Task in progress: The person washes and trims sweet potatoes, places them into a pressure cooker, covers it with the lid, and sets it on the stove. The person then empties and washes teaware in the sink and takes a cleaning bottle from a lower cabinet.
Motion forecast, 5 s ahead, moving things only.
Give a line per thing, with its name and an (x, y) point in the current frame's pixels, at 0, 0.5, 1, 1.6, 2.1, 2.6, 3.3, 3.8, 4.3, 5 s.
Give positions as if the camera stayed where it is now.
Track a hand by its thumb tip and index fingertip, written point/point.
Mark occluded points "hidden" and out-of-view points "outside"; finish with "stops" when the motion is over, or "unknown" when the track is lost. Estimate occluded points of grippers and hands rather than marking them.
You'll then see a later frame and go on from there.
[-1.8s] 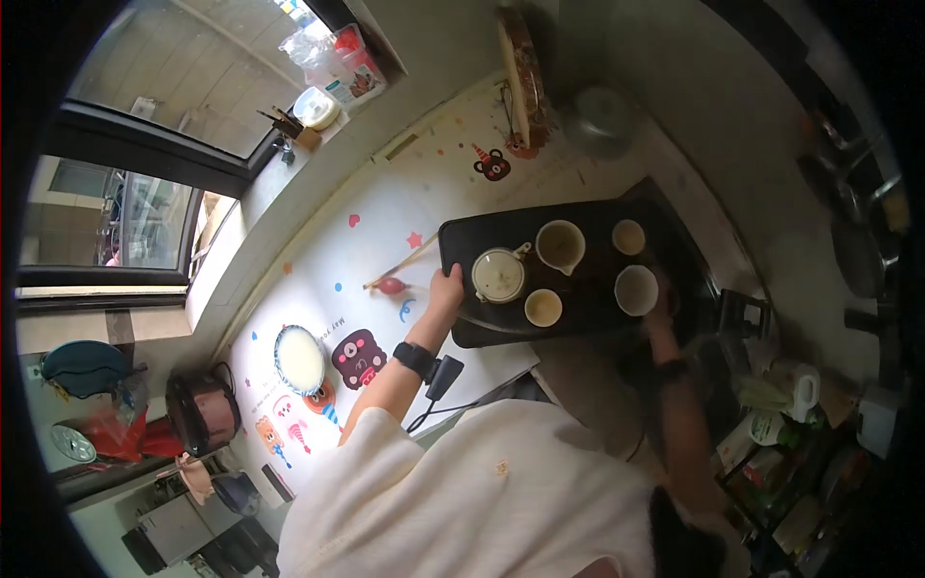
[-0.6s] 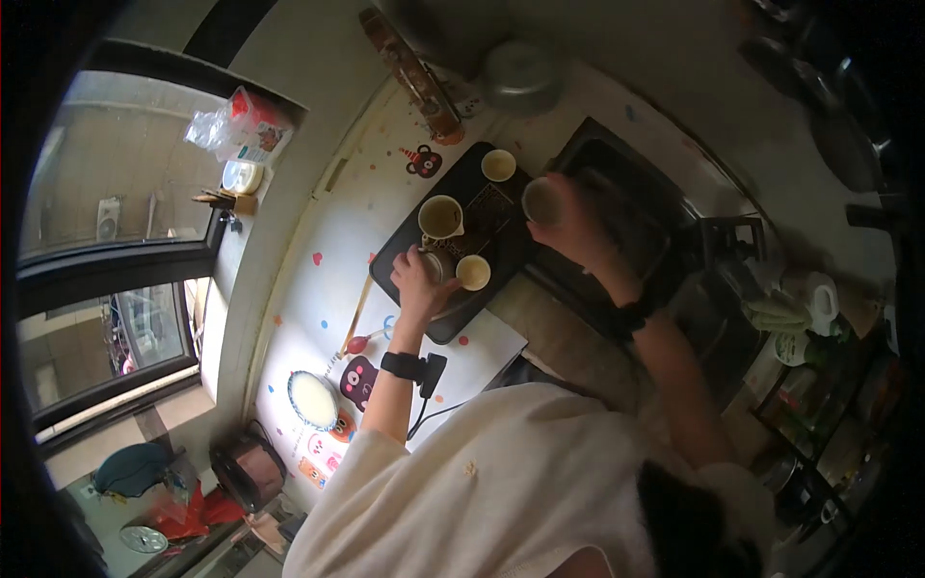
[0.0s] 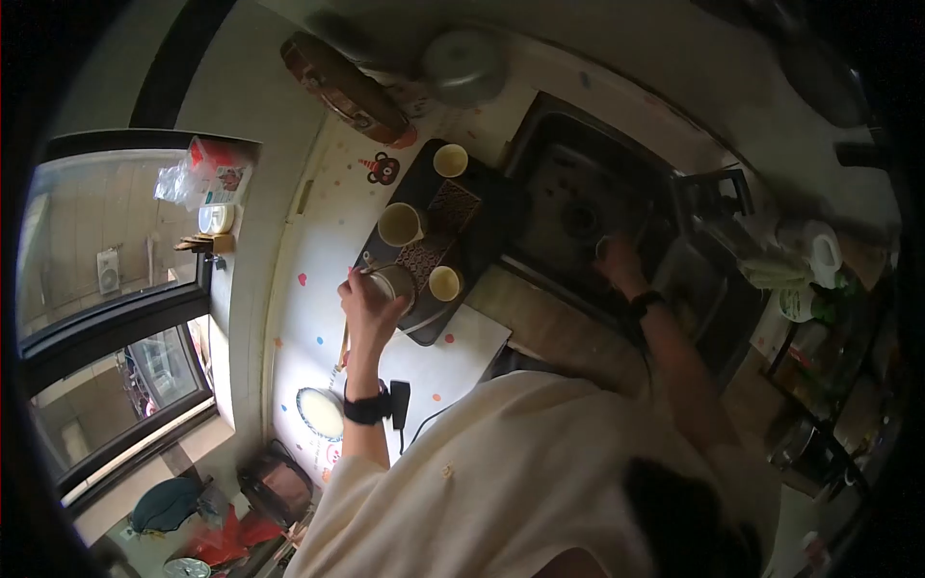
cream ceramic teapot: (389, 286) (587, 271) (627, 276) (625, 260) (627, 266) (612, 286) (691, 394) (693, 532) outside outside
cream teapot lid: (383, 285) (581, 267) (587, 254) hidden hidden hidden hidden hidden hidden hidden
wide white teacup: (608, 251) (624, 241) stops
clump of used tea leaves: hidden hidden (622, 269) (625, 256) (624, 262) hidden hidden hidden hidden outside
left hand: (406, 297)/(365, 270) (589, 290)/(575, 241) (586, 250)/(582, 242) (568, 239)/(560, 237) (564, 232)/(557, 231) (621, 272)/(618, 265) (712, 383)/(712, 388) (708, 534)/(703, 533) outside outside
right hand: (598, 261)/(608, 233) (607, 242)/(599, 241) (658, 273)/(635, 250) (653, 246)/(624, 237) (654, 257)/(631, 247) (632, 271)/(621, 256) (714, 388)/(704, 369) (702, 538)/(706, 524) outside/(595, 577) outside

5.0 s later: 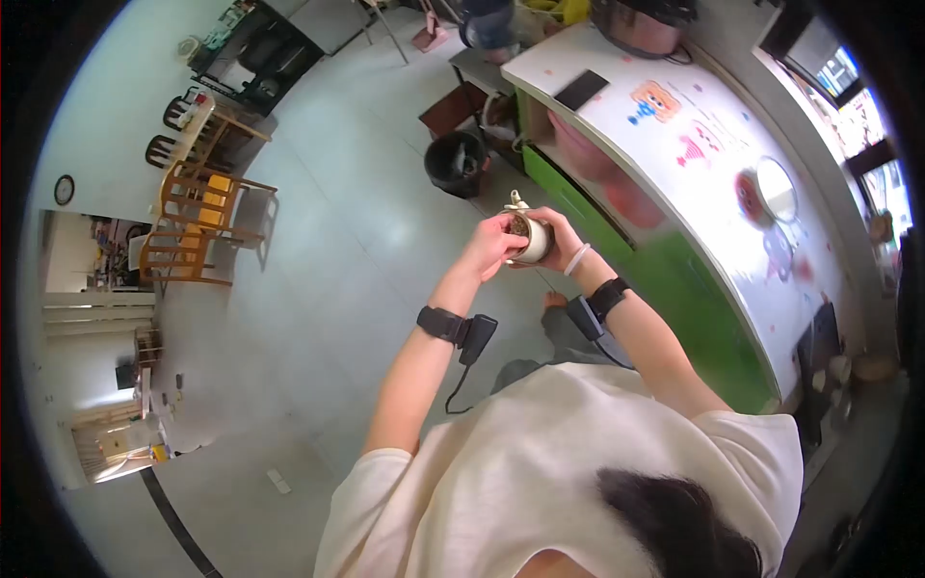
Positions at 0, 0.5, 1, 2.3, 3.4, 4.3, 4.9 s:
cream ceramic teapot: (528, 238) (430, 113) (434, 117) (682, 381) (802, 459) (797, 456) (795, 440)
clump of used tea leaves: (517, 228) (413, 114) (423, 122) hidden hidden hidden hidden
left hand: (526, 240)/(531, 222) (413, 118)/(415, 110) (422, 124)/(423, 119) (680, 351)/(666, 350) (798, 456)/(797, 458) (794, 450)/(792, 454) (797, 437)/(794, 444)
right hand: (532, 213)/(513, 219) (437, 97)/(431, 106) (440, 107)/(447, 114) (691, 412)/(693, 386) (784, 499)/(782, 506) (783, 462)/(779, 461) (787, 453)/(784, 448)

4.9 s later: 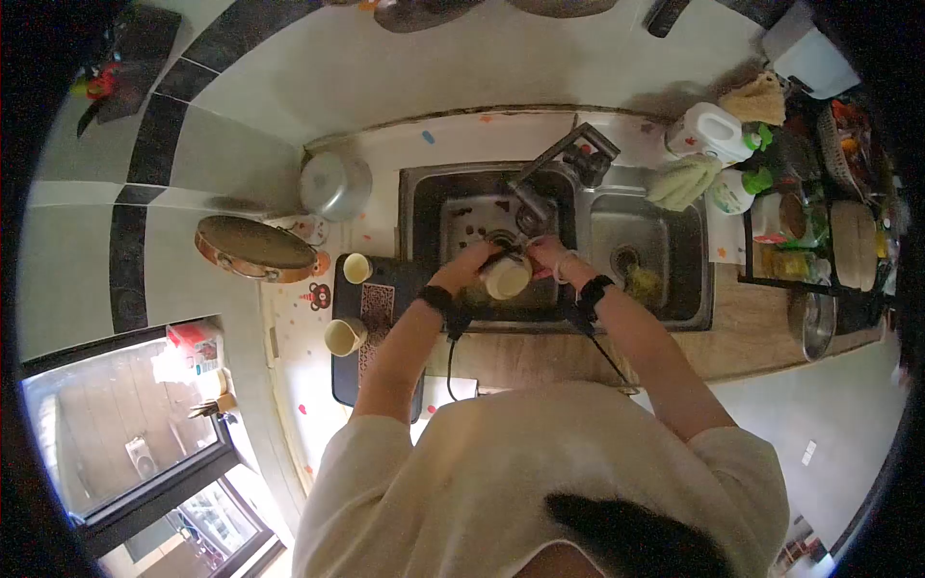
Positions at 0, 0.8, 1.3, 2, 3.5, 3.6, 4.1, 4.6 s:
cream ceramic teapot: (506, 275) (473, 259) stops
cream tea pitcher: (344, 337) (344, 337) (344, 337) (344, 337) (531, 224) (545, 221) (543, 225) (541, 228)
small cream teacup: (397, 363) (397, 363) (397, 363) (397, 363) (381, 324) (382, 324) (497, 313) hidden
small cream teacup: (357, 267) (357, 267) (357, 267) (357, 267) (354, 270) (357, 269) (501, 268) hidden
dark metal swivel faucet: (546, 156) (551, 176) (554, 162) (549, 155) stops
left hand: (497, 271)/(505, 249) (486, 258)/(480, 258) (519, 235)/(520, 240) (529, 275)/(518, 271) (383, 300)/(374, 295) (383, 298)/(374, 286) (511, 295)/(506, 288) (528, 286)/(519, 281)
right hand: (525, 250)/(522, 255) (545, 183)/(547, 180) (534, 240)/(541, 248) (572, 169)/(566, 150) (517, 242)/(516, 218) (529, 231)/(528, 208) (533, 223)/(536, 204) (628, 306)/(625, 298)

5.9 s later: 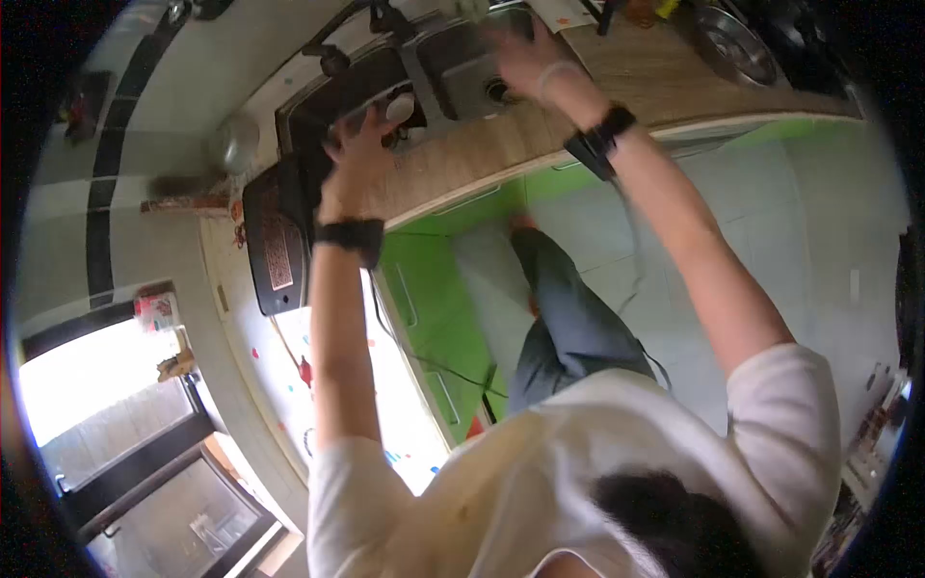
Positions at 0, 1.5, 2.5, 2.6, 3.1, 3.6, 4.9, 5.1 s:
green cabinet door with metal handle: (578, 176) (678, 209) (674, 206) (673, 205) (672, 203) (667, 208) (657, 211) (612, 187)
white spray bottle: hidden (576, 160) (583, 195) (583, 196) (580, 171) (582, 159) (582, 159) hidden
white spray bottle: hidden (571, 138) (571, 138) (571, 138) (571, 138) (563, 135) (612, 240) (570, 291)
left hand: (394, 150)/(380, 121) (562, 200)/(556, 203) (548, 192)/(547, 196) (546, 192)/(545, 195) (574, 160)/(570, 169) (547, 139)/(536, 141) (570, 244)/(566, 249) (546, 299)/(534, 302)
right hand: (490, 76)/(482, 65) (698, 251)/(701, 243) (699, 250)/(704, 241) (699, 250)/(703, 241) (698, 248)/(704, 242) (699, 250)/(702, 243) (668, 252)/(668, 241) (606, 231)/(605, 221)

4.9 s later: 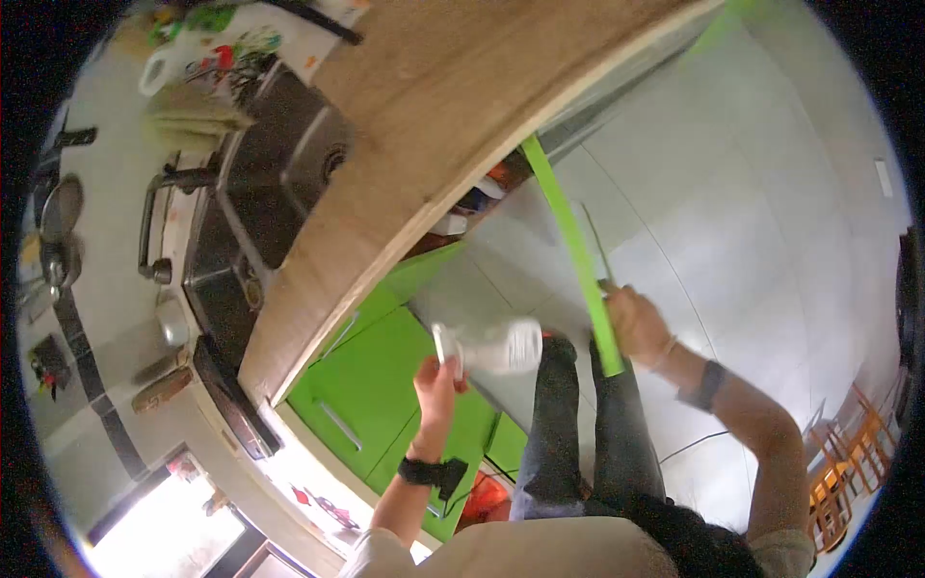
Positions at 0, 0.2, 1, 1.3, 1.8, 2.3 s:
green cabinet door with metal handle: (574, 253) (478, 263) hidden hidden hidden hidden
white spray bottle: (494, 348) (450, 434) (173, 500) (129, 426) (159, 372) (174, 404)
left hand: (452, 358)/(453, 362) (440, 434)/(434, 433) (193, 468)/(202, 467) (154, 401)/(166, 393) (239, 416)/(235, 419) (225, 426)/(224, 426)
right hand: (606, 313)/(602, 294) (493, 325)/(487, 312) (264, 414)/(256, 365) (182, 415)/(152, 382) (185, 352)/(185, 340) (200, 389)/(197, 377)

